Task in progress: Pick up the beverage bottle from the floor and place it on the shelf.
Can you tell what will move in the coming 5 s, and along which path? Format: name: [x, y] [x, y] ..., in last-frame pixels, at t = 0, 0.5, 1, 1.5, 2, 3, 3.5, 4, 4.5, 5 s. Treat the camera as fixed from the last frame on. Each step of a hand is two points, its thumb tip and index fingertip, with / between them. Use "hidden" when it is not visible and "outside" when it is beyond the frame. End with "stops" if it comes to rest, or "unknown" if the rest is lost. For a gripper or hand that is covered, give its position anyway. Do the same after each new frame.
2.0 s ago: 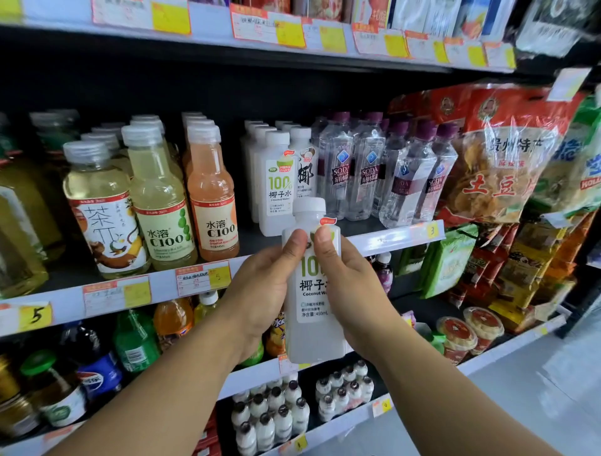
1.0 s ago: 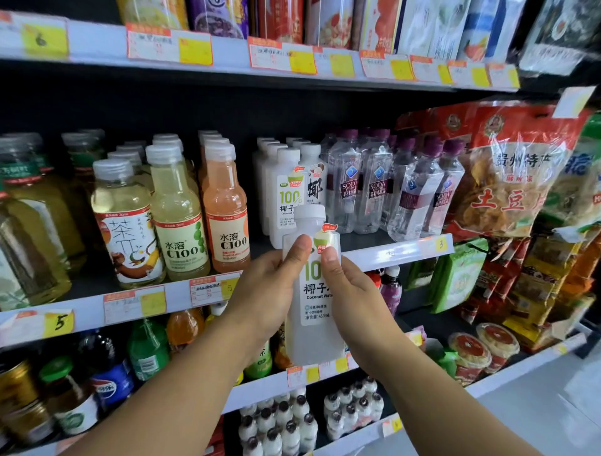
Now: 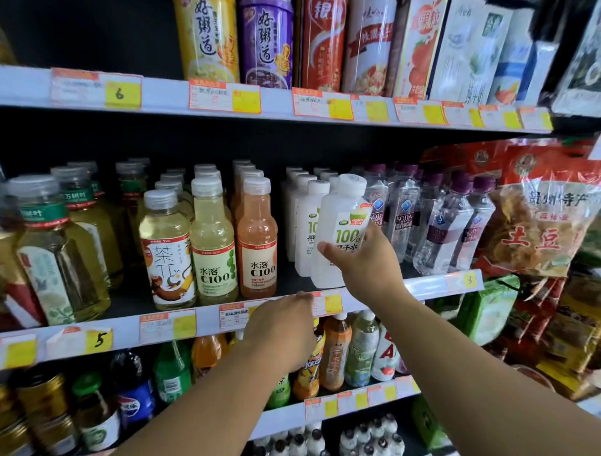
white coconut water bottle with green 100% label: [340, 233] [330, 239] stops
white coconut milk bottle with black character: hidden hidden hidden hidden outside outside outside [323, 437] [292, 381] [221, 339]
left hand: [299, 322]/[309, 292] [295, 311]/[304, 300] [297, 305]/[300, 298] [297, 306]/[303, 298] [306, 314]/[303, 301] outside outside [299, 380]/[328, 407] [295, 343]/[312, 360] [214, 301]/[249, 301]
right hand: [320, 242]/[343, 233] [309, 251]/[338, 242] [310, 252]/[339, 244] [308, 253]/[340, 245] [348, 311]/[362, 296] outside outside [316, 375]/[320, 356] [290, 287]/[290, 278] [231, 241]/[221, 235]

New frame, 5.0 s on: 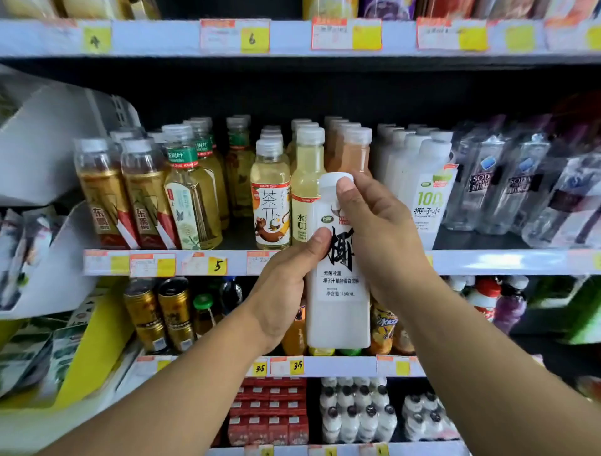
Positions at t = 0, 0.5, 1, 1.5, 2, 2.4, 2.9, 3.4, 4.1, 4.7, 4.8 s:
white coconut milk bottle with black character: [338, 263] [428, 230] [531, 245] [490, 223] [458, 201] [442, 203] [439, 199] [442, 179] stops
left hand: [327, 234]/[355, 240] [451, 188]/[482, 205] outside [542, 204]/[541, 219] [454, 266]/[451, 249] [449, 266]/[453, 243] [451, 265]/[452, 244] [438, 273]/[441, 255] outside outside outside
right hand: [341, 182]/[329, 178] [477, 141]/[464, 131] outside/[596, 171] [506, 231]/[548, 207] [461, 208]/[491, 188] [440, 213]/[463, 194] [439, 210]/[457, 205] [465, 271]/[462, 274] outside outside outside

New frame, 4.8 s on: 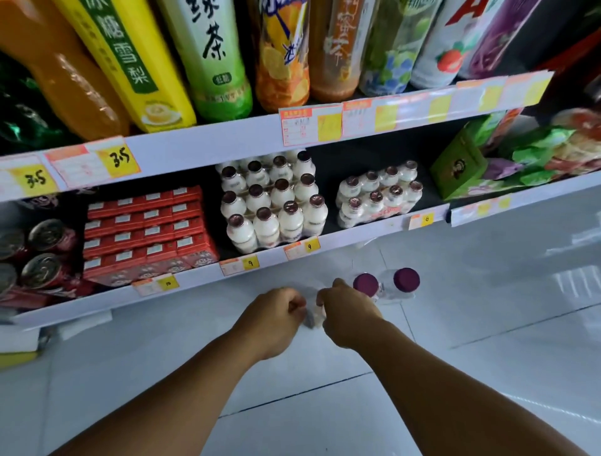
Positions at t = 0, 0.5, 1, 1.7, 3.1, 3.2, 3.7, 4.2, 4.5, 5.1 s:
white coconut milk bottle with black character: [318, 315] [315, 257] hidden hidden hidden hidden hidden hidden hidden hidden
left hand: [306, 303]/[307, 300] [297, 166]/[323, 210] unknown
right hand: [329, 318]/[319, 300] [317, 219]/[316, 195] unknown

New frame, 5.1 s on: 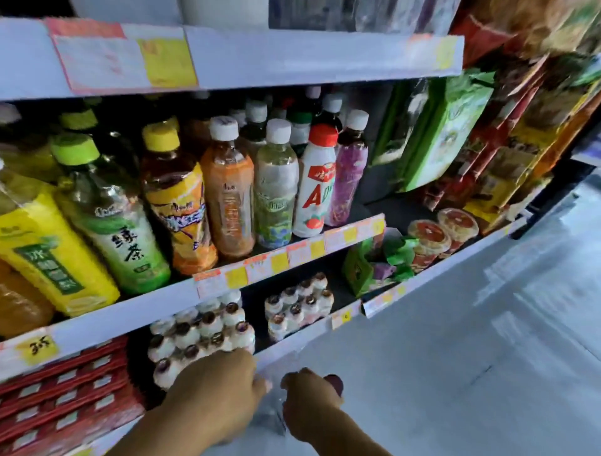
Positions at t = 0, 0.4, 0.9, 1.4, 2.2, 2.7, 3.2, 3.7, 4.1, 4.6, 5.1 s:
clear soda water bottle with purple cap: [285, 414] [286, 410] [283, 414] [287, 416] [161, 184] hidden hidden outside outside outside outside
left hand: [271, 375]/[237, 390] [278, 362]/[257, 378] [275, 375]/[247, 393] [262, 389]/[237, 405] [259, 190]/[231, 193] unknown
right hand: [288, 404]/[285, 380] [282, 400]/[289, 381] [278, 408]/[297, 398] [268, 377]/[287, 369] outside unknown

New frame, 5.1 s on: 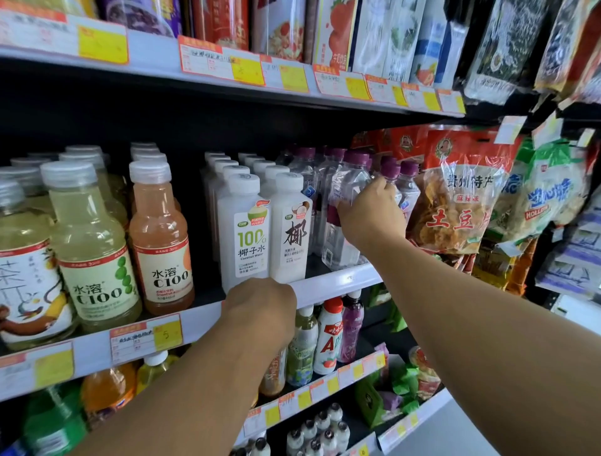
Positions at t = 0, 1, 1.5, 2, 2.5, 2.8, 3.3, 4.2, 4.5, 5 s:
clear soda water bottle with purple cap: [346, 212] hidden hidden [356, 177] stops
clear soda water bottle with purple cap: outside outside outside outside [341, 351] [322, 319] [298, 313] [341, 290] [341, 272] [349, 212]
left hand: [272, 315]/[270, 300] outside outside outside/[294, 443] [347, 385]/[314, 325] [303, 363]/[328, 328] [269, 337]/[318, 322] [296, 298]/[314, 286] [299, 311]/[280, 284] [281, 327]/[269, 307]
right hand: [343, 198]/[375, 185] outside outside [317, 445]/[318, 428] [314, 243]/[339, 253] [315, 169]/[345, 217] [308, 183]/[309, 197] [310, 263]/[339, 245] [324, 258]/[351, 232] [342, 209]/[376, 191]

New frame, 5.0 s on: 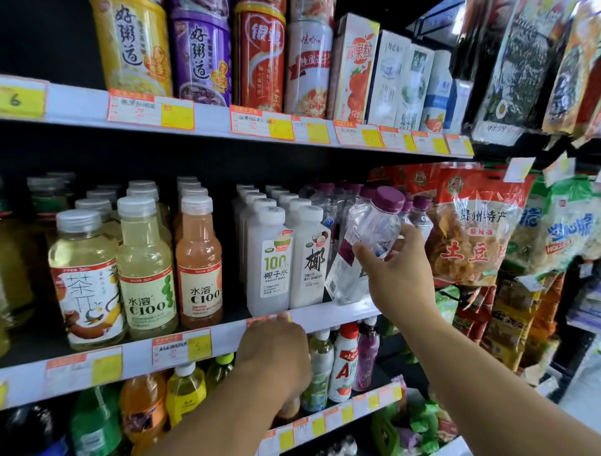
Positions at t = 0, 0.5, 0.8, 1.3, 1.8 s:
clear soda water bottle with purple cap: [363, 246] [341, 243] stops
left hand: [300, 347]/[289, 328] [303, 344]/[296, 338] [304, 345]/[298, 335] [296, 349]/[295, 337] [290, 340]/[288, 333]
right hand: [358, 241]/[390, 226] [332, 234]/[365, 221] [327, 234]/[358, 201] [330, 232]/[354, 204] [333, 234]/[355, 205]

